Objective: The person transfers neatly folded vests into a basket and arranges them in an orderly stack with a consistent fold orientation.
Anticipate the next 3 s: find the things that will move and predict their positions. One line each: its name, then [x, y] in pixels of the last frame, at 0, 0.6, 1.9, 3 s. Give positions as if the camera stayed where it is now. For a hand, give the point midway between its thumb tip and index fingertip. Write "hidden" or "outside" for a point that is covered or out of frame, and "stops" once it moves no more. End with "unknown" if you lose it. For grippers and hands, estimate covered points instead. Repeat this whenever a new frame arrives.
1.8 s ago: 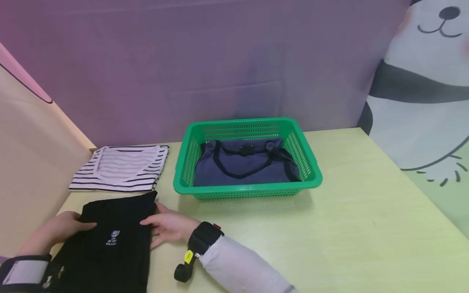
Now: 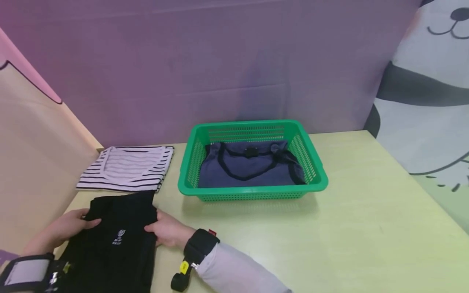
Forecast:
black folded vest with white logo: [114, 243] [117, 235] [133, 204] hidden
left hand: [103, 218] [108, 203] [106, 177] unknown
right hand: [144, 220] [142, 207] [161, 175] unknown

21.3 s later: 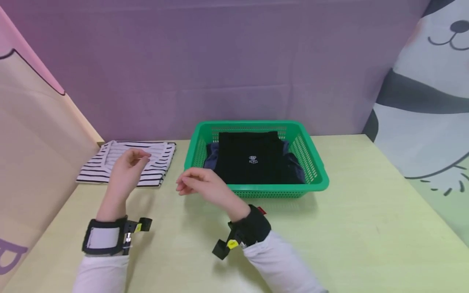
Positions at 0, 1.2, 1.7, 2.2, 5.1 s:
white striped folded vest: [128, 163] [128, 163] [128, 163] [131, 161] [134, 181]
left hand: [149, 156] [138, 162] [126, 166] [100, 165] [95, 191]
right hand: [180, 182] [153, 188] [163, 179] [159, 173] [168, 192]

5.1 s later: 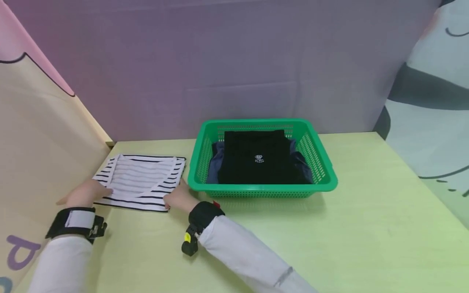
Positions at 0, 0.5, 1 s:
right hand: [174, 192] [173, 178] [174, 176]

